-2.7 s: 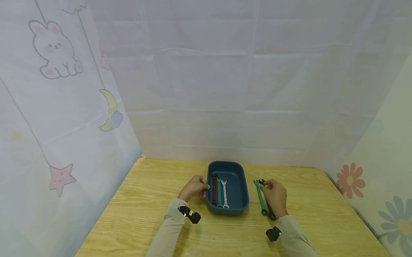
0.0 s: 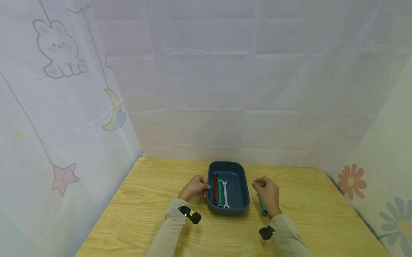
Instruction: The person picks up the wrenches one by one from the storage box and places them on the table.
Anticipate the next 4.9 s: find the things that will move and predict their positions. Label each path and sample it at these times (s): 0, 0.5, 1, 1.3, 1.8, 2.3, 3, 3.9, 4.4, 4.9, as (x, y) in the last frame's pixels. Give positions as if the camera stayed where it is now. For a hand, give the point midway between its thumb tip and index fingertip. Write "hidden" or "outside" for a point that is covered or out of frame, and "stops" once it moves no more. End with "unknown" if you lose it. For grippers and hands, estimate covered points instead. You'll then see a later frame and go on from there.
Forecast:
right hand: (259, 184) (256, 184) (253, 184) (252, 184) (250, 183) (247, 184) (243, 184) (237, 184) (234, 185) (231, 187)

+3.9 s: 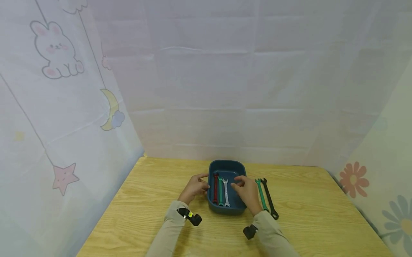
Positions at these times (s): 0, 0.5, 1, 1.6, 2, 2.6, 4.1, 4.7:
right hand: (237, 183) (234, 185) (231, 186) (230, 188) (230, 188) (230, 192) (233, 196) (233, 197)

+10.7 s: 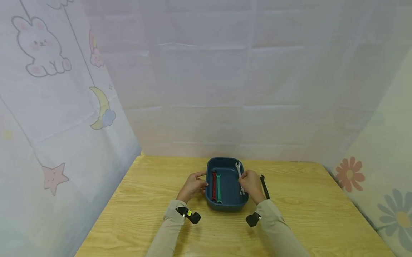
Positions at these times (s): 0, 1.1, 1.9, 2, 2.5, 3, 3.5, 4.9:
silver wrench: (240, 178) (245, 178) (249, 177) (249, 177) (251, 176) (253, 176) (256, 176) (264, 178)
right hand: (246, 180) (251, 179) (254, 178) (254, 178) (257, 178) (259, 178) (260, 177) (268, 181)

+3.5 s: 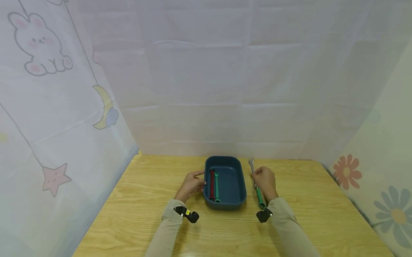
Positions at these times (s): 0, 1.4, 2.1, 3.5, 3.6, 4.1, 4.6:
silver wrench: (254, 174) (262, 177) (264, 179) (271, 187) stops
right hand: (259, 175) (266, 179) (270, 181) (277, 190) (277, 190) (278, 192) (277, 195)

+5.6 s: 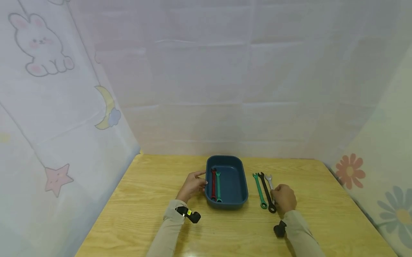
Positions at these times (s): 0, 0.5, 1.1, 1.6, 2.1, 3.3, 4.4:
right hand: (279, 194) (279, 195) (277, 190) (270, 183) (263, 181) (251, 180) (250, 183)

